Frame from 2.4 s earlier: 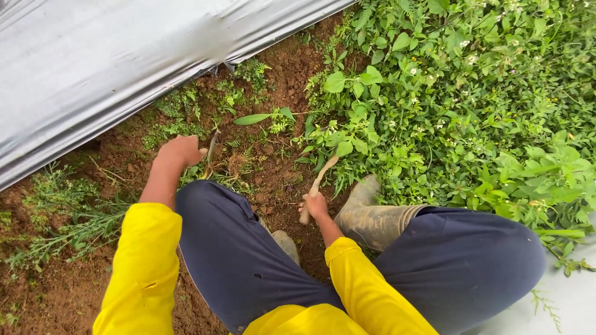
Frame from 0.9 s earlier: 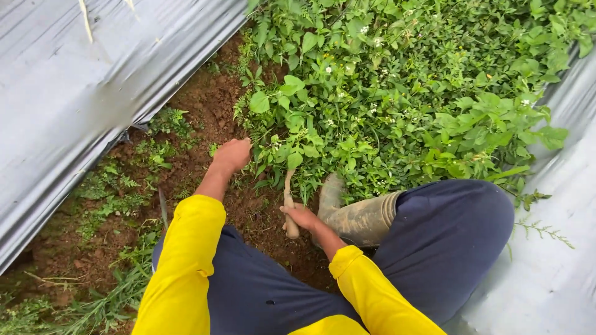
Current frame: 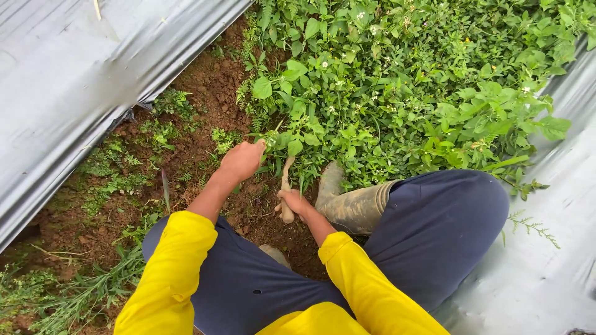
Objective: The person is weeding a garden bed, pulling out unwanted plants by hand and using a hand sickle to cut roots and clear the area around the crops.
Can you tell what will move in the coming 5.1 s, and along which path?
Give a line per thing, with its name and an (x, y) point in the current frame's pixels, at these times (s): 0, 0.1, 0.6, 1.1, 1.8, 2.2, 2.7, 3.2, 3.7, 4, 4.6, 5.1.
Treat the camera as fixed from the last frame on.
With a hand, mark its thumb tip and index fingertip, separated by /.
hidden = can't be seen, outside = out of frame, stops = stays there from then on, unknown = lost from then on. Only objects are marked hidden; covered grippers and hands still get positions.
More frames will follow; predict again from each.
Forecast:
hand sickle with wooden handle: (286, 173) (289, 172) (381, 139) (299, 159) (307, 148) (309, 141) (306, 146) (278, 177) stops
thin weed stalk with long leaves: (275, 144) (281, 143) (279, 144) (212, 156) (187, 209) (187, 209) (187, 209) hidden hidden hidden hidden hidden
clod of soil and roots: hidden hidden hidden hidden hidden hidden (257, 141) (259, 160) (276, 173) (293, 160) (284, 165) (270, 179)
left hand: (259, 151)/(261, 146) (262, 153)/(264, 148) (260, 152)/(261, 148) (194, 164)/(194, 171) (251, 155)/(242, 146) (265, 162)/(259, 145) (260, 149)/(249, 132) (251, 170)/(257, 156) (273, 181)/(271, 160) (242, 163)/(233, 143) (260, 175)/(255, 155) (269, 165)/(266, 162)
right hand: (277, 194)/(280, 197) (280, 193)/(283, 192) (320, 163)/(334, 159) (281, 194)/(291, 189) (289, 181)/(293, 180) (291, 177)/(294, 177) (290, 176)/(291, 180) (282, 172)/(289, 169) (276, 179)/(289, 162) (303, 161)/(311, 155) (279, 174)/(292, 155) (273, 183)/(273, 173)

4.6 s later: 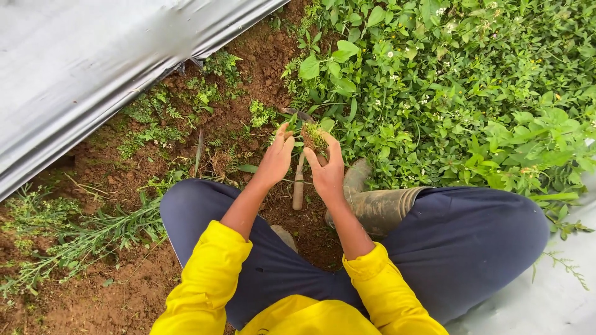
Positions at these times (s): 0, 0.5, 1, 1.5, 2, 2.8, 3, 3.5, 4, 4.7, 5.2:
hand sickle with wooden handle: (302, 158) (302, 158) (302, 158) (302, 158) (302, 158) (302, 158) (302, 158) (302, 158) (303, 152) (311, 151) (336, 127)
clod of soil and roots: (313, 138) (295, 151) (300, 149) (290, 147) (285, 162) (268, 181) (239, 178) (217, 173) hidden hidden hidden
left hand: (288, 143)/(287, 123) (298, 137)/(294, 135) (302, 136)/(300, 134) (282, 130)/(276, 127) (287, 147)/(280, 137) (194, 143)/(191, 126) (164, 141)/(163, 129) (188, 146)/(191, 142) (217, 147)/(217, 142) (253, 123)/(242, 114) (263, 123)/(249, 122)
right hand: (307, 145)/(323, 131) (298, 155)/(299, 144) (305, 150)/(304, 148) (331, 140)/(332, 134) (283, 142)/(276, 145) (268, 168)/(264, 170) (237, 165)/(238, 168) (218, 162)/(229, 159) (293, 184)/(308, 181) (295, 181)/(307, 173) (315, 161)/(323, 162)

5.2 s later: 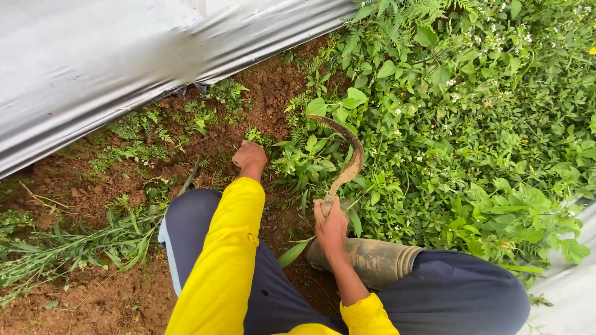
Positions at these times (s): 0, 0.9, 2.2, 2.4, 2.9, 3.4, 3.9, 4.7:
hand sickle with wooden handle: (343, 177) (346, 173) (351, 184) (366, 196) (349, 195) (336, 192) (312, 188) (345, 195)
left hand: (260, 149)/(244, 145) (258, 138)/(257, 155) (277, 177)/(275, 179) (273, 179)/(272, 173) (274, 176)/(272, 169) (276, 175)/(274, 169) (269, 173)/(267, 164) (233, 154)/(222, 142)
right hand: (314, 205)/(322, 205) (314, 204)/(318, 208) (321, 205)/(326, 207) (320, 203)/(320, 204) (311, 204)/(318, 208) (306, 210)/(309, 210) (290, 217)/(294, 215) (302, 207)/(305, 206)

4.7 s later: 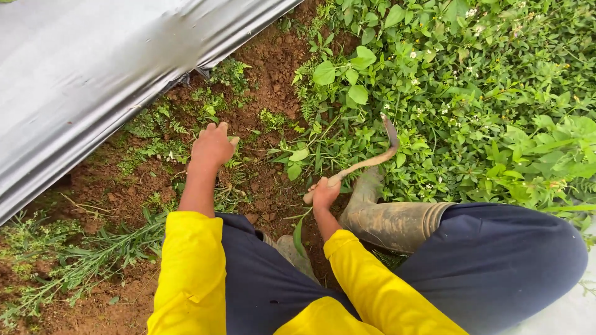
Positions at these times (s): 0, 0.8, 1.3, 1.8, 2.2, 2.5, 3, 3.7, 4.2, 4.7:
hand sickle with wooden handle: (361, 165) (300, 184) (289, 186) (282, 192) (265, 188) (298, 164) (285, 168) (240, 201) (204, 228) (232, 211)
bunch of tall narrow-leaved weeds: (93, 256) (93, 256) (93, 256) (93, 256) (93, 256) (93, 256) (93, 256) (93, 256) (93, 256) (81, 306)
leafy weed with round leaves: (296, 158) (294, 162) (288, 165) (284, 163) (246, 191) (246, 189) (246, 189) (210, 185) (155, 252) (180, 227)
left hand: (238, 139)/(226, 129) (268, 130)/(259, 119) (267, 130)/(259, 119) (262, 131)/(254, 119) (262, 130)/(252, 118) (262, 132)/(253, 119) (161, 161)/(156, 152) (221, 232)/(175, 236) (168, 269)/(139, 298) (149, 259)/(157, 280)
right hand: (319, 183)/(322, 182) (279, 213)/(283, 212) (275, 216)/(281, 211) (278, 210)/(280, 210) (281, 226)/(285, 215) (290, 205)/(299, 203) (291, 206)/(298, 197) (246, 252)/(243, 238) (235, 228)/(231, 221) (268, 203)/(267, 199)

